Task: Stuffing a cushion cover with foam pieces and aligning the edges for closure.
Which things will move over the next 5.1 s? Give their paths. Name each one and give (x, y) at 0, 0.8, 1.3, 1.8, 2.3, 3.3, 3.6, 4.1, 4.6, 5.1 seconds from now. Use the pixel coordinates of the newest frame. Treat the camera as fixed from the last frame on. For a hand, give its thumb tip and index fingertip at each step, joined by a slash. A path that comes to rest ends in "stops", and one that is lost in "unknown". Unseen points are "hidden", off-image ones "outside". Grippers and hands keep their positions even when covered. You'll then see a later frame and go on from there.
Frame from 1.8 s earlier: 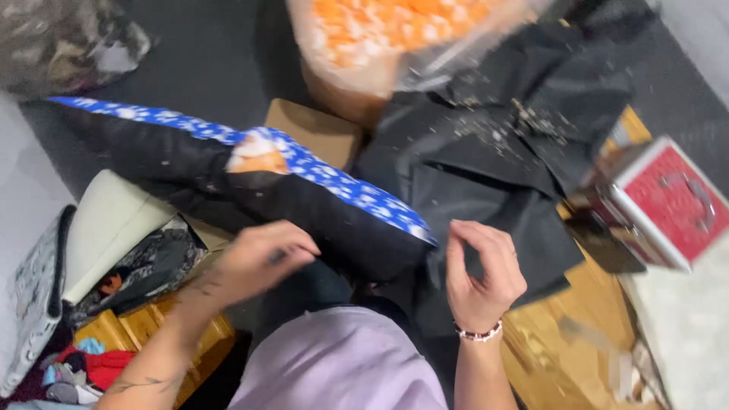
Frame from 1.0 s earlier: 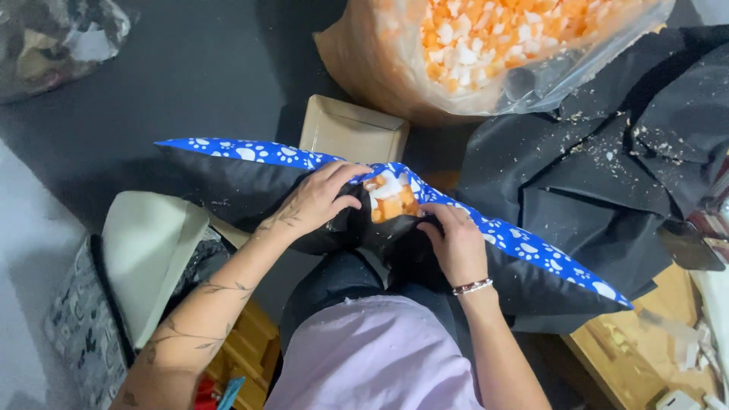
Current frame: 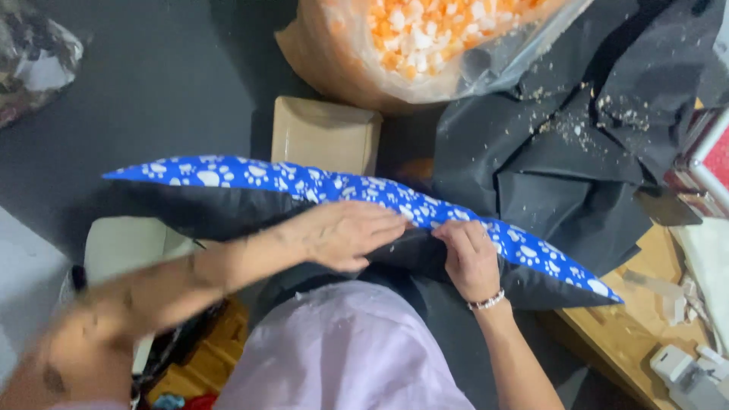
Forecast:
blue paw-print and black cushion: (370, 211) (404, 216) (399, 213) (383, 213) (377, 214) (385, 220) (377, 229) (381, 222) (369, 224) (368, 223)
left hand: (366, 265)/(404, 232) (350, 258)/(376, 231) (393, 237)/(397, 224) (401, 265)/(404, 242) (374, 167)/(376, 157) (425, 241)/(426, 234) (444, 247)/(441, 243) (460, 267)/(461, 264) (447, 264)/(447, 259) (298, 261)/(338, 183)
right hand: (445, 232)/(436, 234) (458, 218)/(453, 235) (449, 225)/(454, 244) (442, 225)/(445, 241) (358, 213)/(353, 202) (347, 219)/(365, 206) (378, 232)/(389, 231) (337, 258)/(345, 223) (327, 256)/(323, 242) (336, 247)/(337, 238)

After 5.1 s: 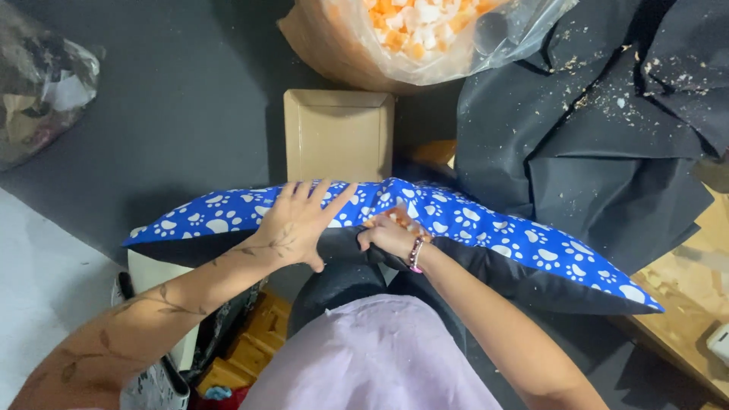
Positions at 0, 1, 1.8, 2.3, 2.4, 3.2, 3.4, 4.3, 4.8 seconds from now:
left hand: (322, 271)/(355, 189) (304, 260)/(331, 194) (359, 276)/(400, 243) (365, 263)/(404, 223) (366, 257)/(406, 221) (381, 248)/(411, 187) (380, 238)/(411, 196) (356, 217)/(357, 185) (354, 216)/(358, 207)
right hand: (360, 246)/(360, 236) (320, 257)/(344, 215) (337, 230)/(352, 201) (357, 230)/(374, 196) (356, 230)/(373, 194) (392, 210)/(398, 205) (428, 205)/(433, 203) (424, 223)/(426, 207) (465, 222)/(469, 219)

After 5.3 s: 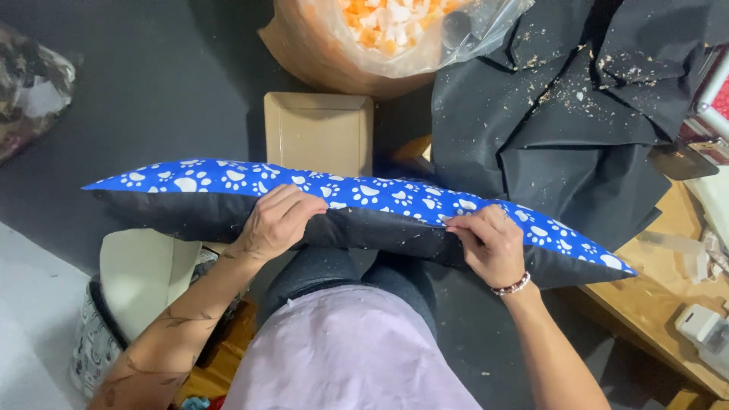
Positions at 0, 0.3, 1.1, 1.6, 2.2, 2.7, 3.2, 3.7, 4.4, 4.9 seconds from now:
blue paw-print and black cushion: (367, 212) (364, 226) (361, 223) stops
left hand: (322, 206)/(332, 204) (323, 225)/(348, 233) (316, 225)/(337, 224) (318, 225)/(335, 229) (322, 230)/(331, 221) (312, 222)/(327, 229) (315, 229)/(332, 236) (314, 227)/(330, 232) (314, 229)/(327, 235) (397, 252)/(389, 236)
right hand: (452, 222)/(450, 225) (453, 240)/(440, 243) (449, 240)/(421, 249) (440, 230)/(426, 216) (412, 240)/(404, 232) (435, 236)/(428, 237) (431, 240)/(406, 242) (433, 244)/(412, 249) (428, 248)/(405, 250) (434, 241)/(410, 243)

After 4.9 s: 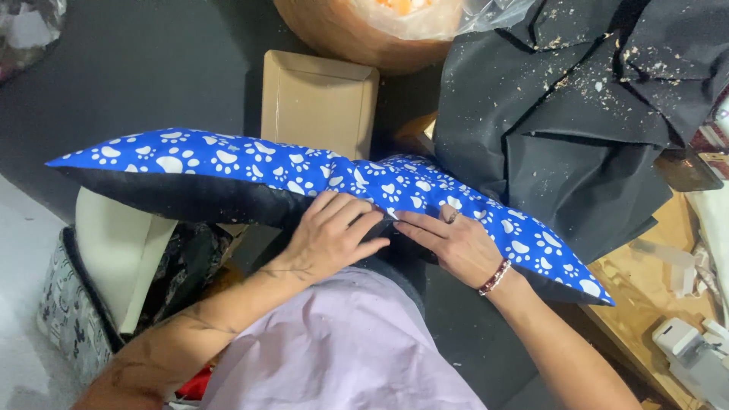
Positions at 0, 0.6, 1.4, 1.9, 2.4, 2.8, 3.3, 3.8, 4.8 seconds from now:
blue paw-print and black cushion: (347, 199) (352, 196) (359, 194) (360, 195) (360, 196) (360, 195) (364, 198) (385, 200) (371, 200)
left hand: (386, 234)/(380, 217) (377, 218)/(378, 221) (384, 211)/(381, 210) (382, 205)/(381, 208) (387, 202)/(387, 206) (385, 204)/(386, 199) (383, 208)/(386, 209) (376, 207)/(375, 206) (369, 199)/(365, 201)
right hand: (427, 227)/(401, 226) (429, 231)/(435, 242) (433, 229)/(437, 241) (434, 229)/(438, 243) (432, 231)/(437, 242) (429, 231)/(433, 241) (425, 231)/(409, 229) (448, 239)/(440, 236) (625, 282)/(621, 281)

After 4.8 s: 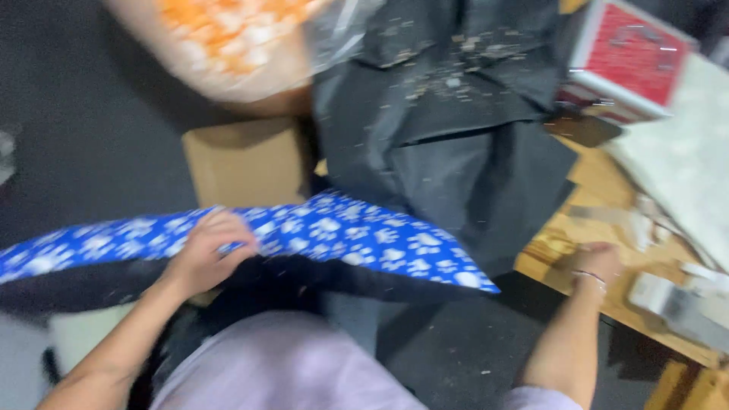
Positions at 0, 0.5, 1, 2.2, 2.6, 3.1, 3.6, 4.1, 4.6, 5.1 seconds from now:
blue paw-print and black cushion: (262, 248) (257, 248) (243, 251) (232, 246) (235, 245) (225, 244) stops
left hand: (259, 248)/(256, 250) (263, 250)/(263, 252) (268, 249)/(266, 246) (232, 260)/(228, 249) (232, 253)/(234, 252) (218, 257)/(219, 255) (225, 255)/(223, 247) (223, 265)/(222, 256) (220, 253)/(224, 256) (221, 236)/(217, 223)
right hand: (589, 250)/(586, 249) (585, 239)/(583, 245) (264, 260)/(257, 233) (289, 246)/(262, 248) (285, 249)/(264, 249) (247, 231)/(239, 225) (253, 236)/(239, 247) (237, 266)/(242, 250) (256, 251)/(256, 254) (245, 248)/(247, 251)

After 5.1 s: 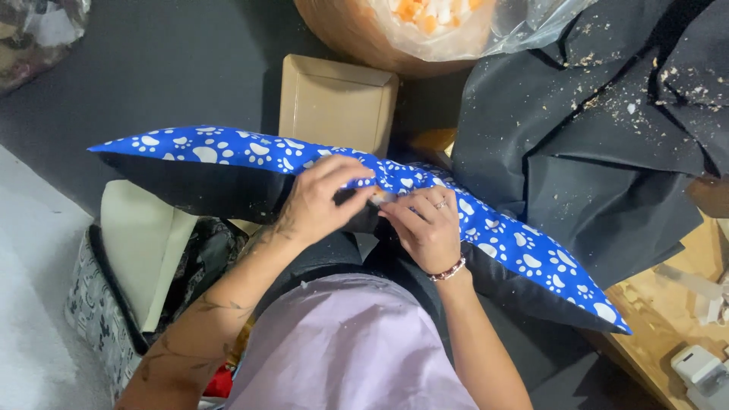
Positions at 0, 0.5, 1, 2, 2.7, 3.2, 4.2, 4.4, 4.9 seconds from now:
left hand: (372, 187)/(376, 175) (380, 186)/(373, 190) (373, 191)/(377, 195) (361, 201)/(357, 197) (368, 211)/(366, 212) (367, 208)/(361, 212) (368, 203)/(363, 205) (359, 207)/(358, 202) (363, 201)/(361, 194)

